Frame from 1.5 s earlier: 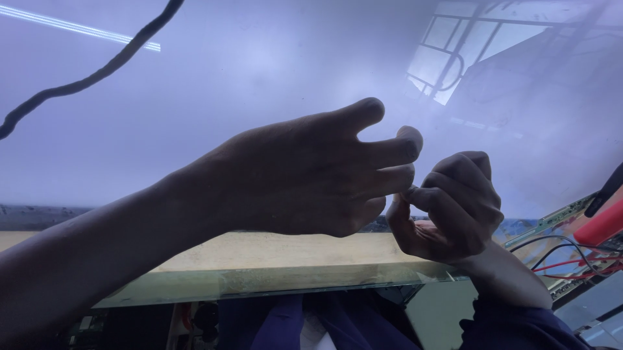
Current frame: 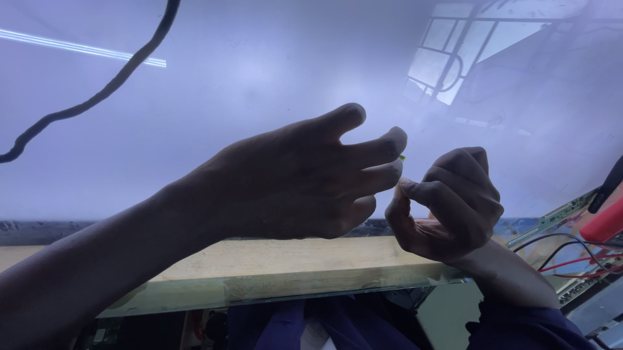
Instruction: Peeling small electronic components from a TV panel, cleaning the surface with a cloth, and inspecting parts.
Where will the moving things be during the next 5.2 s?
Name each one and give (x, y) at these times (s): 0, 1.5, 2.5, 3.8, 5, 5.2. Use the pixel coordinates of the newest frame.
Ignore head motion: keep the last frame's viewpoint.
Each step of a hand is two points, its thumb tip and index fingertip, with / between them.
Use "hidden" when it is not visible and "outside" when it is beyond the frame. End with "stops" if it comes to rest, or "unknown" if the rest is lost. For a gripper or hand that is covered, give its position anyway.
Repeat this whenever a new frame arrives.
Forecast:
small white cloth wad: (402, 184) (391, 194) (384, 195) (397, 182) (394, 182) (400, 179)
small yellow-green and black component: (402, 157) hidden hidden (381, 170) stops
left hand: (371, 188)/(341, 176) (373, 188)/(346, 179) (372, 190)/(343, 186) (364, 182)/(326, 194) (362, 180)/(332, 190) (365, 181)/(337, 189)
right hand: (409, 181)/(409, 195) (398, 188)/(400, 203) (393, 191)/(392, 202) (401, 176)/(405, 192) stops

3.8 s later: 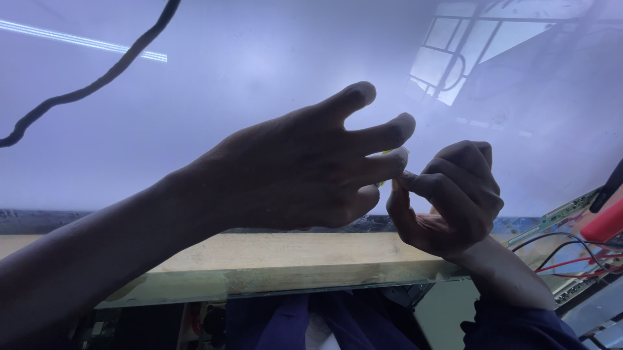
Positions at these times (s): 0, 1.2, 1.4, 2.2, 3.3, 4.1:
small white cloth wad: (399, 178) (397, 178) (402, 175) (423, 172) (408, 153) (406, 156)
small yellow-green and black component: (384, 165) (385, 163) (384, 164) hidden hidden (382, 181)
left hand: (367, 178)/(328, 190) (365, 176)/(334, 185) (367, 176)/(339, 185) (386, 184)/(375, 149) (373, 188)/(350, 172) (369, 187)/(341, 180)
right hand: (404, 172)/(407, 188) (405, 173)/(406, 188) (406, 172)/(409, 189) (425, 169)/(433, 178) (412, 156)/(419, 169) (416, 160)/(419, 174)

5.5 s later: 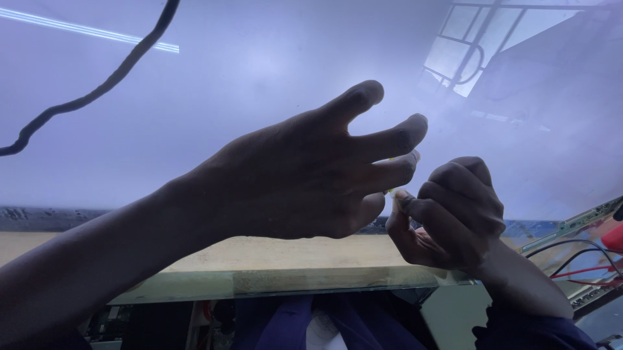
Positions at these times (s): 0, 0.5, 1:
small white cloth wad: (398, 195) (399, 189) (438, 201)
small yellow-green and black component: (391, 173) (394, 168) (383, 189)
left hand: (376, 183)/(336, 190) (375, 179)/(334, 190) (366, 193)/(334, 197)
right hand: (405, 189)/(409, 206) (410, 186)/(414, 203) (438, 200)/(447, 197)

